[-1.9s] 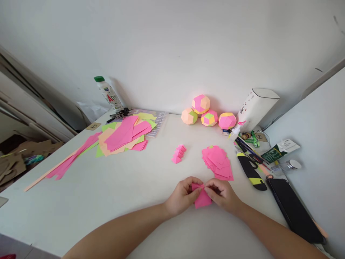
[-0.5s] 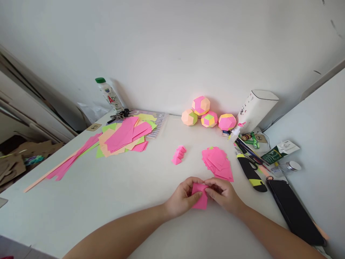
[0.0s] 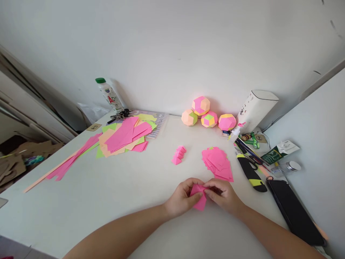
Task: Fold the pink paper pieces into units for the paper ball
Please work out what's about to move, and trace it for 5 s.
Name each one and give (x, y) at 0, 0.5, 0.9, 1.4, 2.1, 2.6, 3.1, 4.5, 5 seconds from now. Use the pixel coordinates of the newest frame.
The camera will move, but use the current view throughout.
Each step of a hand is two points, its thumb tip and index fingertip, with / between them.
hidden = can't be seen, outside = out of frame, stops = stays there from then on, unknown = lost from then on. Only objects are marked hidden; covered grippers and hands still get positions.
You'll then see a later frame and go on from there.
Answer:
right hand: (206, 190)/(203, 189) (206, 189)/(202, 189) (206, 189)/(202, 189) (205, 190)/(202, 192) (205, 191)/(205, 195) (205, 192)/(206, 196) (205, 192)/(206, 196) (205, 192)/(203, 192) (205, 190)/(204, 191)

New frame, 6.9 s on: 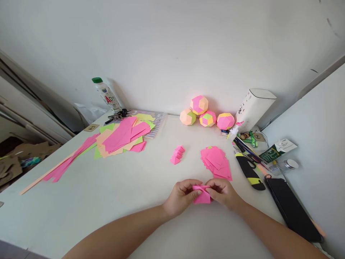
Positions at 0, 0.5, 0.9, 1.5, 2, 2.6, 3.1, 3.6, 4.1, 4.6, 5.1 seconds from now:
left hand: (201, 191)/(203, 185) (202, 191)/(203, 188) (202, 190)/(202, 189) (202, 189)/(200, 189) (202, 189)/(203, 192) (202, 188)/(205, 191) (201, 188)/(204, 191) (200, 188)/(204, 191) (201, 187)/(205, 189) (201, 183)/(207, 188) (203, 185)/(207, 188)
right hand: (206, 189)/(206, 194) (205, 189)/(207, 194) (204, 191)/(206, 196) (204, 189)/(206, 196) (206, 189)/(204, 187) (204, 187)/(204, 187) (202, 187)/(201, 188) (202, 187)/(199, 189) (203, 186)/(202, 189) (202, 183)/(203, 186) (204, 185)/(205, 188)

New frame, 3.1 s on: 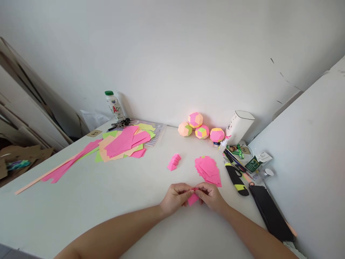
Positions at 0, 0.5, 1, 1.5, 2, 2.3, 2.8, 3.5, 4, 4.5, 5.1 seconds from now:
pink origami paper piece: (192, 196) (193, 197) (193, 197) (193, 194) (194, 196) (195, 195) (198, 193) (199, 195) (202, 182) (199, 184) (198, 187)
left hand: (194, 190)/(196, 195) (193, 190)/(196, 195) (193, 189)/(197, 193) (194, 186)/(199, 192) (196, 188)/(198, 192) (196, 187)/(196, 192) (200, 184)/(197, 190) (198, 183)/(196, 190) (199, 180)/(196, 188) (199, 181)/(196, 182) (200, 187)/(198, 181)
right hand: (195, 191)/(193, 193) (194, 190)/(192, 193) (195, 190)/(194, 194) (195, 187)/(196, 190) (196, 189)/(197, 192) (197, 188)/(197, 192) (199, 185)/(200, 189) (199, 185)/(201, 190) (204, 180)/(203, 183) (202, 183)/(201, 186) (202, 185)/(201, 183)

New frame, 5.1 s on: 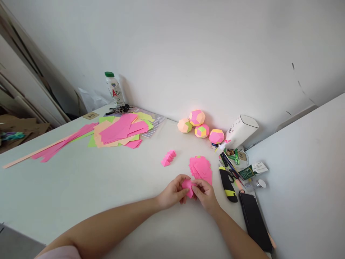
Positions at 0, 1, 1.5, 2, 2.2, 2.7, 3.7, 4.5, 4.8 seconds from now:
left hand: (190, 189)/(189, 181) (192, 188)/(191, 184) (190, 185)/(188, 188) (191, 186)/(189, 187) (191, 186)/(188, 189) (190, 186)/(188, 190) (190, 187)/(187, 190) (190, 189)/(181, 194) (187, 182)/(180, 200)
right hand: (192, 187)/(192, 184) (193, 188)/(189, 185) (191, 188)/(187, 185) (190, 189)/(185, 188) (190, 188)/(187, 191) (190, 188)/(189, 191) (190, 188)/(189, 193) (190, 190)/(193, 195) (197, 183)/(195, 187)

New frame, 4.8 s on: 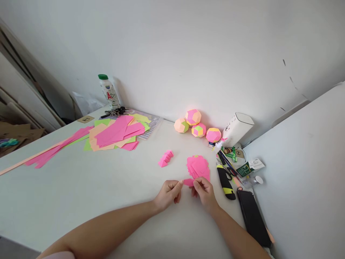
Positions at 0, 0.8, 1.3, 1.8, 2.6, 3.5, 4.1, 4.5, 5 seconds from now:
left hand: (184, 181)/(177, 200) (185, 180)/(183, 190) (187, 183)/(184, 191) (185, 180)/(183, 181) (188, 183)/(186, 179) (187, 178)/(181, 184) (187, 179)/(183, 184) (188, 181)/(186, 187) (186, 183)/(185, 189)
right hand: (194, 182)/(192, 187) (190, 189)/(187, 182) (191, 188)/(187, 184) (192, 185)/(188, 184) (190, 186)/(190, 187) (192, 189)/(186, 186) (191, 190)/(184, 189) (189, 187)/(186, 189) (188, 186)/(188, 185)

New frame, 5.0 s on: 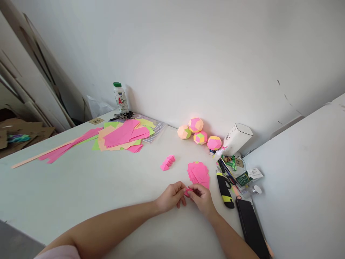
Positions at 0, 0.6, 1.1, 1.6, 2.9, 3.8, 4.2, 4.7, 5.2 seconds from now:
left hand: (187, 188)/(185, 194) (189, 192)/(186, 195) (188, 194)/(185, 197) (190, 194)/(184, 196) (186, 183)/(187, 188) (187, 187)/(189, 187) (187, 191)/(191, 188) (188, 191)/(190, 183) (188, 195)/(192, 187)
right hand: (188, 190)/(188, 190) (190, 189)/(191, 194) (188, 194)/(189, 194) (189, 197)/(189, 189) (190, 193)/(186, 194) (188, 196)/(182, 196) (188, 193)/(185, 196) (189, 191)/(191, 188) (188, 196)/(189, 197)

